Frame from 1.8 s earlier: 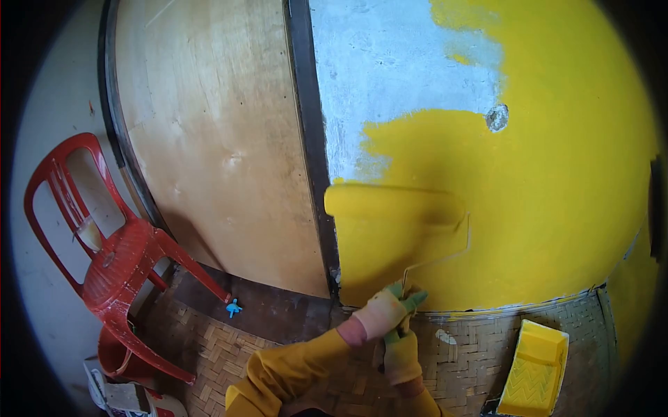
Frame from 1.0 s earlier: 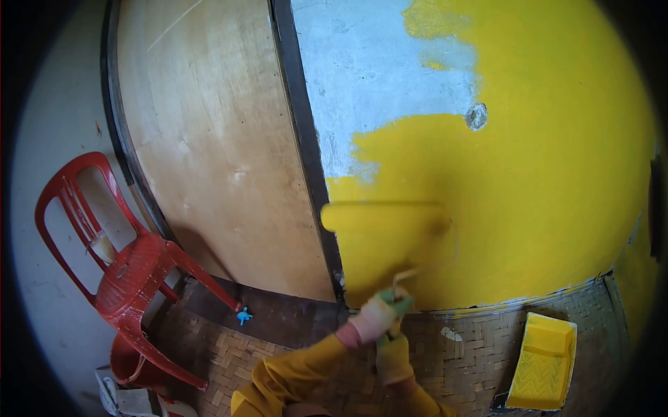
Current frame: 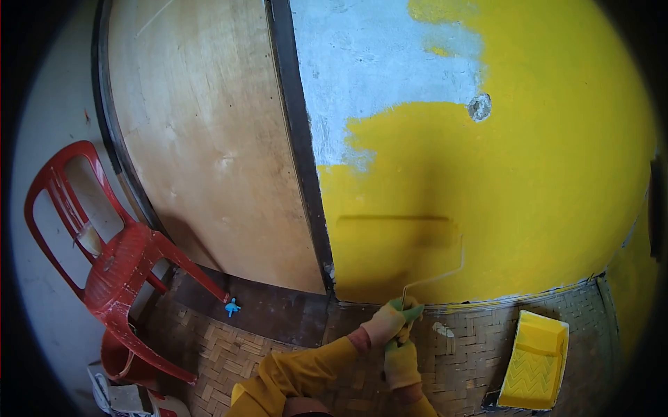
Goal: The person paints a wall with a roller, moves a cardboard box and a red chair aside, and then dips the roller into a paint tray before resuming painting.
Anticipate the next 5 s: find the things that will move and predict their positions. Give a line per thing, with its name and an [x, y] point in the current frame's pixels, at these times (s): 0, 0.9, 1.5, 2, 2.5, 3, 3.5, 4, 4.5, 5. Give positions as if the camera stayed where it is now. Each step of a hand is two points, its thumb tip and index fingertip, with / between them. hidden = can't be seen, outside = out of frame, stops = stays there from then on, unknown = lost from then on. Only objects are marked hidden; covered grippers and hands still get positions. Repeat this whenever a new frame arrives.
yellow paint roller: [397, 232] [400, 211] [391, 220] [401, 185] [413, 176] [415, 184] [417, 210] [395, 192] [387, 188] [363, 116]
left hand: [423, 306]/[417, 317] [420, 299]/[411, 310] [414, 302]/[405, 313] [427, 282]/[419, 294] [443, 274]/[438, 282] [456, 271]/[450, 283] [453, 284]/[448, 290] [429, 273]/[423, 279] [419, 273]/[412, 283] [396, 220]/[389, 235]
right hand: [389, 337]/[387, 337] [383, 328]/[378, 332] [379, 332]/[377, 333] [390, 313]/[386, 320] [404, 309]/[398, 313] [418, 313]/[419, 318] [424, 324]/[421, 329] [389, 306]/[389, 321] [385, 306]/[387, 307] [359, 276]/[359, 286]

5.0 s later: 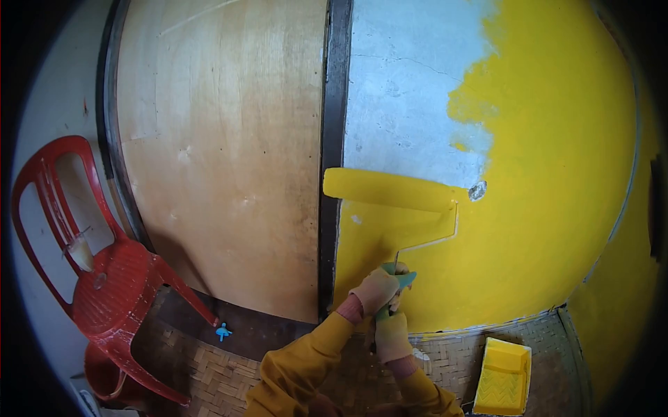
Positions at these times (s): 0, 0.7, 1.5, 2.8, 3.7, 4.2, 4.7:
yellow paint roller: [390, 190] [380, 196] [399, 222] [393, 188] [394, 215] [402, 210] [401, 224]
left hand: [413, 278]/[406, 288] [403, 283]/[399, 291] [427, 291]/[421, 289] [421, 269]/[412, 272] [415, 291]/[409, 293] [419, 290]/[411, 293] [422, 293]/[416, 294]
right hand: [374, 315]/[372, 323] [369, 315]/[366, 318] [398, 325]/[397, 337] [389, 315]/[388, 330] [385, 329]/[393, 347] [384, 330]/[393, 341] [386, 338]/[392, 346]

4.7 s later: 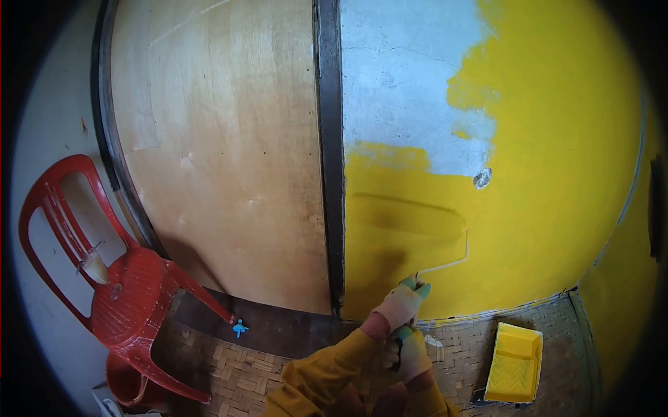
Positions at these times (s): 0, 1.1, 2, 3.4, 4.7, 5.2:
yellow paint roller: [406, 216] [381, 326] [404, 255] [411, 308] [416, 132] [419, 209]
left hand: [429, 284]/[424, 286] [390, 362]/[392, 363] [422, 316]/[420, 314] [425, 351]/[420, 354] [445, 235]/[451, 237] [441, 292]/[435, 301]
right hand: [395, 330]/[400, 338] [379, 379]/[374, 383] [404, 348]/[410, 340] [410, 368]/[413, 363] [435, 260]/[433, 255] [427, 308]/[426, 307]

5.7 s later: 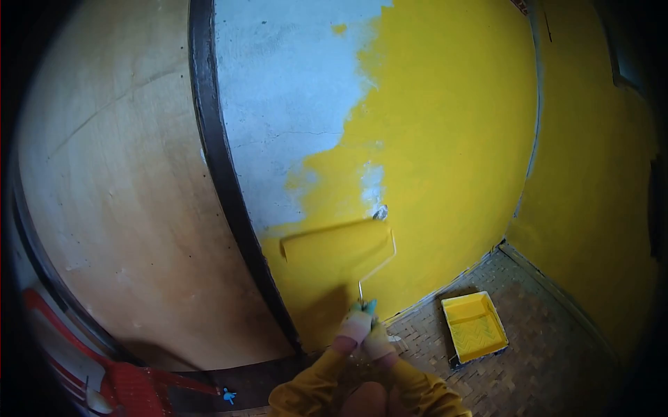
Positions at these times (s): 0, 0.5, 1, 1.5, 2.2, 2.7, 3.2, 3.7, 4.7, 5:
yellow paint roller: [335, 241] [334, 209] [339, 232] [340, 225] [342, 174] [334, 135] [339, 169] [332, 187] [309, 172] [322, 207]
left hand: [373, 300]/[365, 305] [383, 267]/[381, 269] [384, 284]/[379, 286] [387, 277]/[383, 280] [399, 240]/[396, 244] [405, 200]/[405, 206] [403, 227]/[401, 231] [405, 232]/[406, 236] [379, 235]/[380, 238] [371, 270]/[368, 274]
right hand: [363, 315]/[361, 309] [371, 291]/[369, 290] [376, 303]/[369, 301] [377, 301]/[370, 301] [389, 269]/[386, 275] [397, 241]/[396, 233] [397, 265]/[396, 258] [407, 267]/[408, 266] [372, 275]/[374, 272] [350, 300]/[352, 287]

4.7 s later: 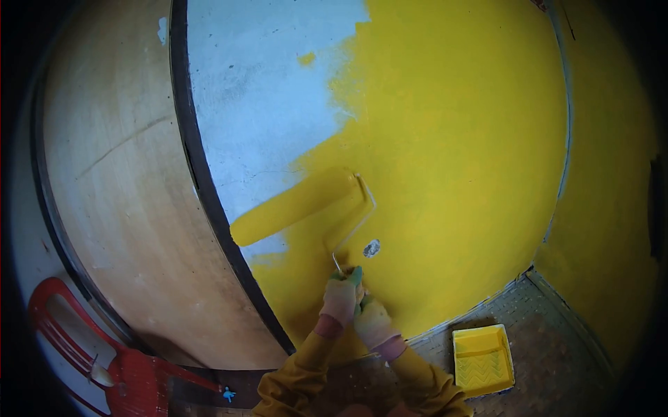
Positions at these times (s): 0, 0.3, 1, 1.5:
yellow paint roller: [293, 205] [310, 238] [341, 254] [339, 197]
left hand: [359, 272]/[360, 275] [352, 305]/[350, 307] [382, 310]/[375, 319] [389, 270]/[384, 286]
right hand: [351, 310]/[356, 306] [329, 330]/[336, 317] [367, 333]/[370, 332] [376, 299]/[377, 309]

